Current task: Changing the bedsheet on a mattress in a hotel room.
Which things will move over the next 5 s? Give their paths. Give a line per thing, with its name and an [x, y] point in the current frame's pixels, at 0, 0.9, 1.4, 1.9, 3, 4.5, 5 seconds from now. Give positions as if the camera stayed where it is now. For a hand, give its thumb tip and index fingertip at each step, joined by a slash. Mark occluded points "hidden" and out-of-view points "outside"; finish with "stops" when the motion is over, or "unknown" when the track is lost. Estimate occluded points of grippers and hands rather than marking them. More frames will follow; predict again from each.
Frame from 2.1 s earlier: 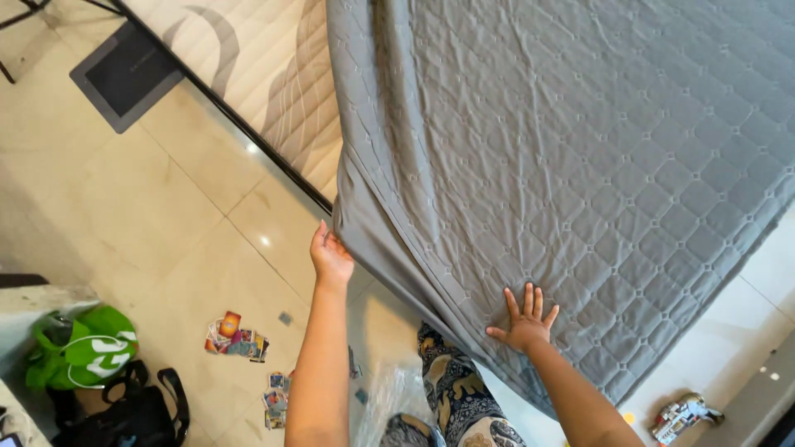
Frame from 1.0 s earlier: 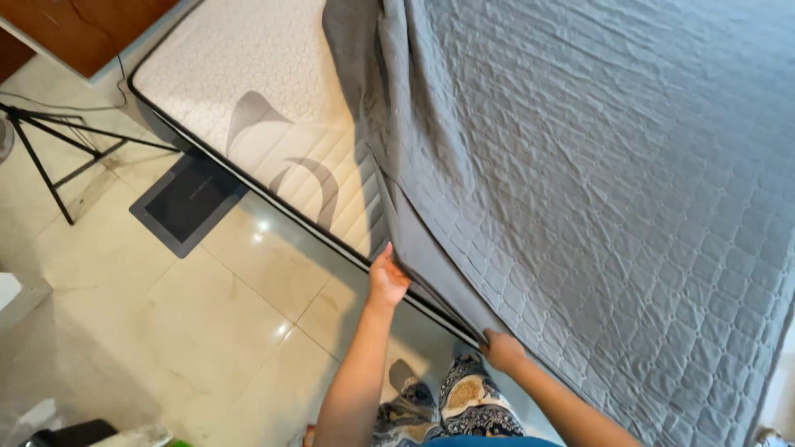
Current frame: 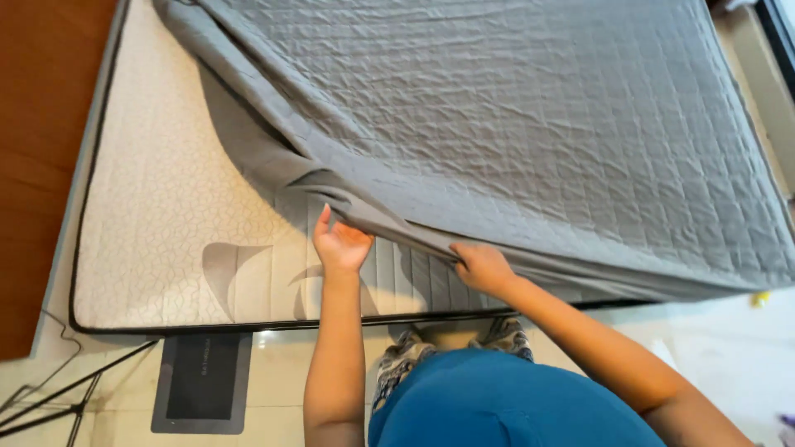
grey quilted fitted sheet: [497, 112] [363, 136] [286, 130] [237, 126] [181, 140] [212, 219] [200, 207]
left hand: [329, 208]/[351, 197] [223, 267]/[253, 252] [191, 304]/[223, 300] [124, 254]/[164, 251] [30, 268]/[89, 255] [46, 307]/[94, 297] [67, 307]/[96, 303]
right hand: [457, 264]/[449, 245] [388, 334]/[396, 325] [282, 310]/[277, 305] [285, 344]/[282, 331] [206, 326]/[207, 321] [195, 354]/[196, 348] [145, 319]/[140, 317]

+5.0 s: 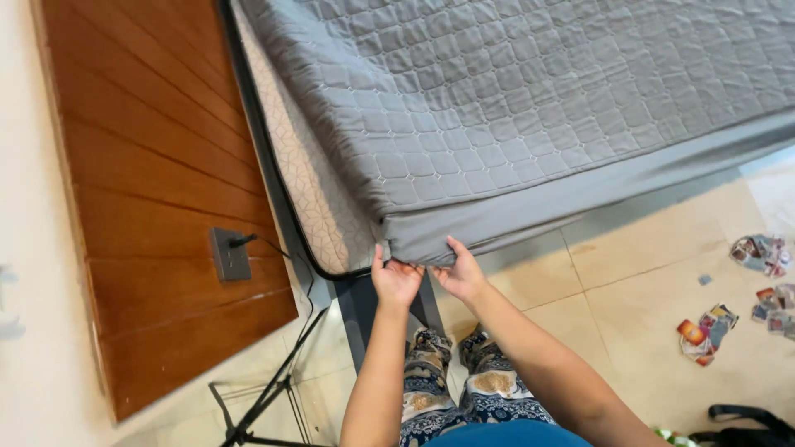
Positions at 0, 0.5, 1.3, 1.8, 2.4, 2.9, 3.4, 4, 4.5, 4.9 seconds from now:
grey quilted fitted sheet: [522, 81] [448, 95] [476, 136] [432, 147] [383, 200] [386, 215] [400, 235] [389, 212] [400, 185] [400, 174]
left hand: [380, 246]/[402, 235] [306, 218]/[334, 210] [320, 249]/[330, 238] [330, 258]/[337, 249] [344, 279]/[344, 265] [328, 277]/[333, 258] [316, 288]/[324, 271] [306, 287]/[312, 270] [319, 262]/[328, 252] [307, 235]/[312, 227]
right hand: [452, 239]/[440, 241] [452, 256]/[435, 254] [439, 265]/[427, 265] [390, 254]/[387, 253] [376, 266]/[378, 255] [375, 265]/[377, 251] [374, 276]/[363, 273] [372, 265]/[366, 259] [375, 266]/[370, 259] [375, 262]/[373, 253]

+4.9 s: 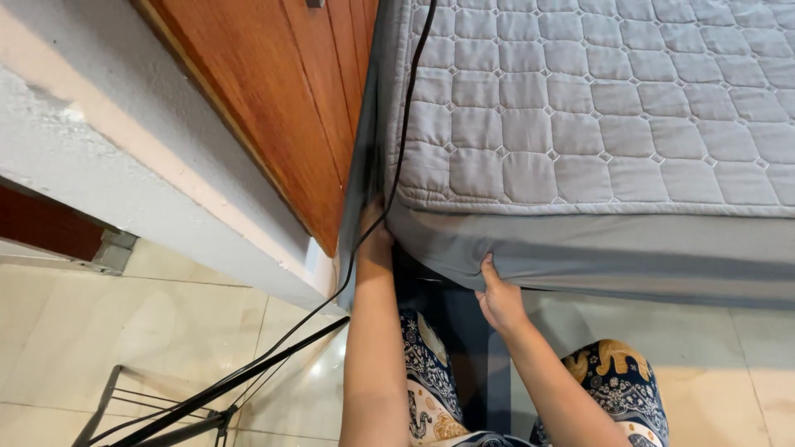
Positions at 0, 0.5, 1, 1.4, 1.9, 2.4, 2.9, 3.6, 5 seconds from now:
grey quilted fitted sheet: [596, 118] [588, 131] [567, 157] [570, 163] [575, 155] [548, 103] [553, 83] [582, 88] [744, 29]
left hand: [382, 189]/[389, 185] [389, 217]/[394, 210] [399, 244]/[415, 242] [399, 245]/[411, 244] [432, 263]/[451, 255] [524, 276]/[535, 273] [538, 273]/[545, 274] [530, 275]/[532, 275] [757, 206]/[753, 145]
right hand: [489, 257]/[480, 249] [495, 258]/[483, 251] [492, 273]/[469, 269] [487, 272]/[475, 267] [502, 272]/[484, 265] [717, 293]/[700, 271] [693, 284]/[674, 282] [753, 306]/[731, 300] outside

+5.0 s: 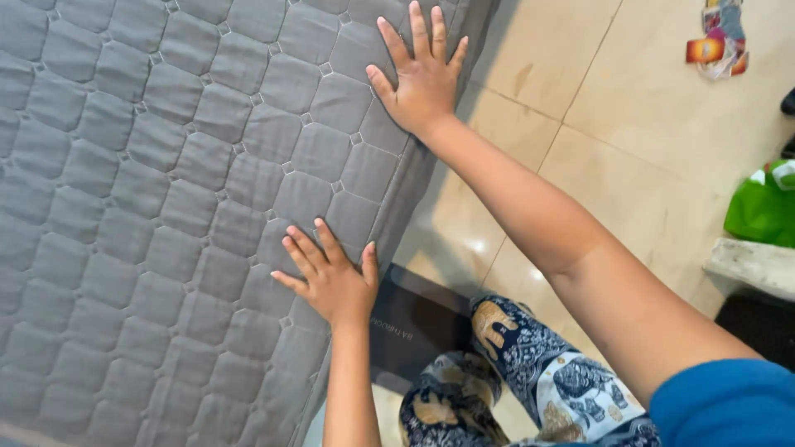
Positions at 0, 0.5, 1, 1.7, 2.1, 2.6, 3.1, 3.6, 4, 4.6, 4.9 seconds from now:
grey quilted fitted sheet: [186, 199] [145, 99] outside outside outside outside outside outside outside outside outside
left hand: [368, 244]/[315, 221] [403, 200]/[332, 129] [395, 116]/[336, 57] outside outside outside outside outside [473, 20]/outside outside outside
right hand: [371, 73]/[385, 23] [381, 77]/[429, 17] outside outside outside outside outside [477, 39]/[465, 48] [485, 63]/[474, 87] [489, 49]/[473, 55] outside

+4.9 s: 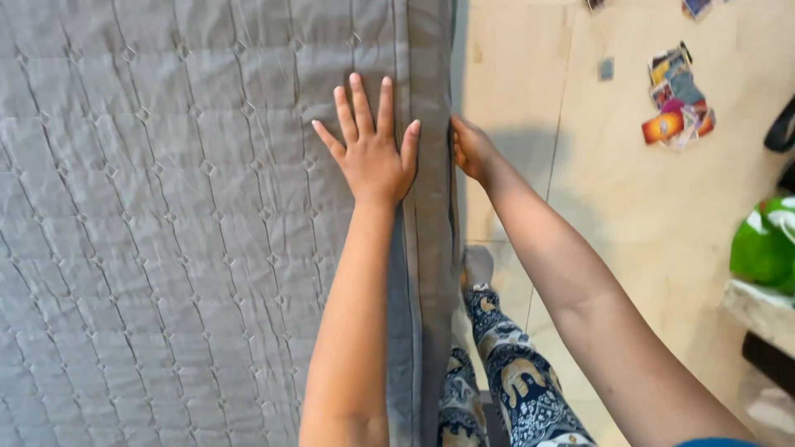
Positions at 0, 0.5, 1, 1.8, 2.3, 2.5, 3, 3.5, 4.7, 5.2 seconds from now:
grey quilted fitted sheet: [199, 223] [176, 128] [78, 33] outside outside outside outside outside outside outside
left hand: [412, 123]/[380, 81] [420, 65]/[380, 8] [420, 63]/[387, 7] outside outside outside outside outside outside outside
right hand: [446, 110]/[429, 117] [441, 76]/[442, 85] [443, 4]/[436, 25] outside outside outside outside outside outside outside

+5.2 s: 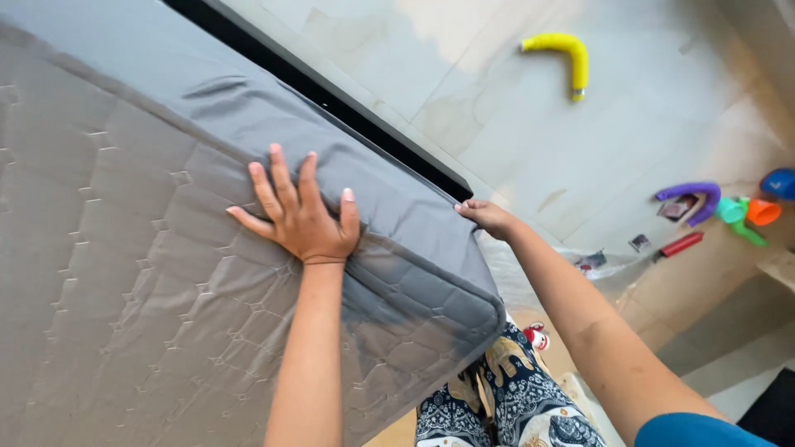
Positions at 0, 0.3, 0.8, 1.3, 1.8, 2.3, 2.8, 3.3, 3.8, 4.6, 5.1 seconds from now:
grey quilted fitted sheet: [161, 273] [185, 284] [17, 432] [17, 432] [17, 432] [17, 432] [17, 432] [17, 432] [17, 432] outside outside
left hand: [346, 188]/[314, 156] [345, 189]/[310, 160] [416, 312]/[354, 295] outside outside unknown
right hand: [453, 205]/[460, 216] [450, 201]/[459, 208] [428, 255]/[430, 224] [499, 413]/[491, 352] unknown

